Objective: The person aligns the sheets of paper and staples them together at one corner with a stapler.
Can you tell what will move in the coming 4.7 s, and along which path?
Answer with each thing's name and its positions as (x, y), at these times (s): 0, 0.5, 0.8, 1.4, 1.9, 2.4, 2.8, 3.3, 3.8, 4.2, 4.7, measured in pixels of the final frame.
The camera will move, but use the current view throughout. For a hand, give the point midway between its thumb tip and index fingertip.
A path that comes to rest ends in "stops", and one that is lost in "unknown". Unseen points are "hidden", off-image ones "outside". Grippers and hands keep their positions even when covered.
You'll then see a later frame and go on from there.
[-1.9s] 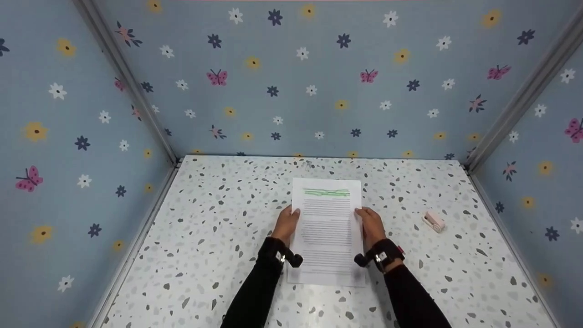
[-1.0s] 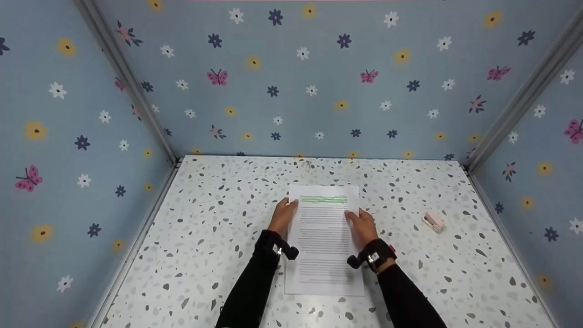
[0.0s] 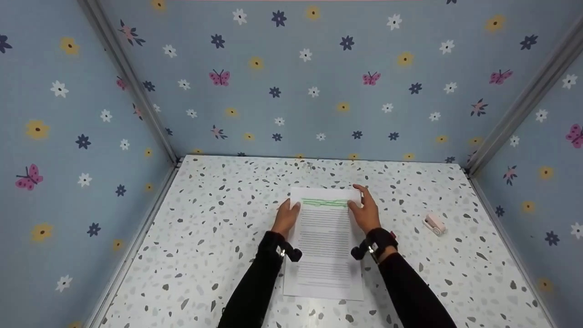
stack of printed paper sheets: (324, 241) (324, 241) (324, 243) (324, 244) (324, 243) (326, 239) (325, 238) (328, 233) (321, 228) stops
left hand: (294, 196) (295, 196) (294, 196) (297, 187) (295, 188) (294, 186) (285, 181) (295, 201) stops
right hand: (345, 189) (344, 191) (344, 192) (343, 191) (347, 187) (339, 205) (340, 205) (344, 202) (343, 204) (337, 206) (337, 207)

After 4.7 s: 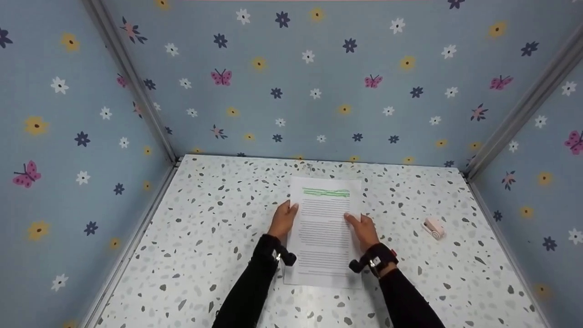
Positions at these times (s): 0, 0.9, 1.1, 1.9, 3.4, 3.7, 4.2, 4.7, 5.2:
stack of printed paper sheets: (324, 230) (320, 246) (320, 247) (322, 248) (323, 255) stops
small pink stapler: (435, 229) (435, 229) (435, 229) (435, 229) hidden (425, 220) (426, 218) (413, 212) (371, 227)
left hand: (293, 199) (288, 220) (288, 221) (301, 187) (314, 201) stops
right hand: (337, 209) (339, 227) (339, 227) (335, 224) (412, 202) (417, 215) (420, 213) (402, 205) (361, 223)

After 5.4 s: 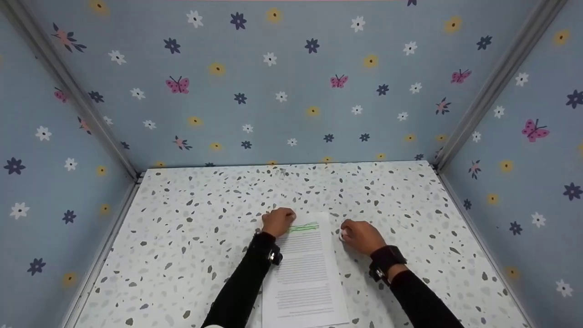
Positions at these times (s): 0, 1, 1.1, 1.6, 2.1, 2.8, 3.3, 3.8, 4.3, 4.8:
small pink stapler: (345, 232) (339, 226) (339, 226) (338, 229) (339, 227) (332, 227) (330, 224) stops
right hand: (335, 229) (329, 221) (329, 220) (327, 223) (327, 222) (321, 222) (321, 218) stops

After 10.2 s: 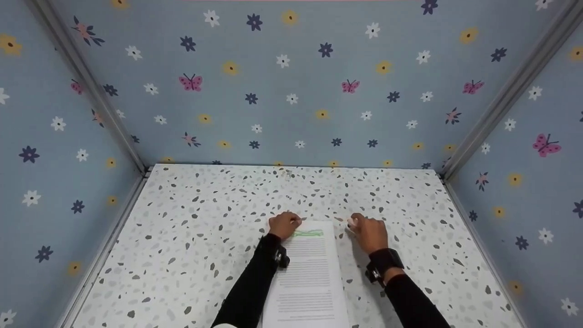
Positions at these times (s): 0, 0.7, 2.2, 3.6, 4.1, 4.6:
small pink stapler: (352, 223) (377, 232) (378, 231) (381, 241) stops
left hand: (294, 216) (295, 217) (294, 217) (294, 211) (293, 213) (273, 212)
right hand: (344, 218) (368, 225) (369, 224) (323, 228) (326, 235) (326, 231)

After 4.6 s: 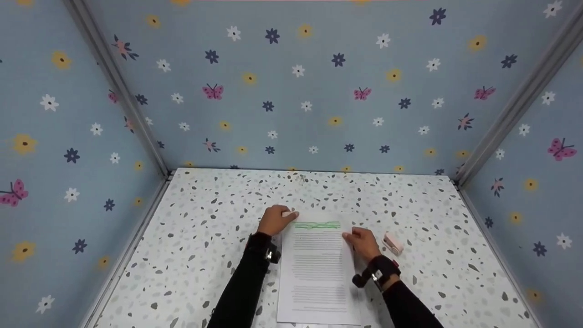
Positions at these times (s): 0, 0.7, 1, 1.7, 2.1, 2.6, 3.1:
left hand: (288, 213) (282, 223) (277, 221) stops

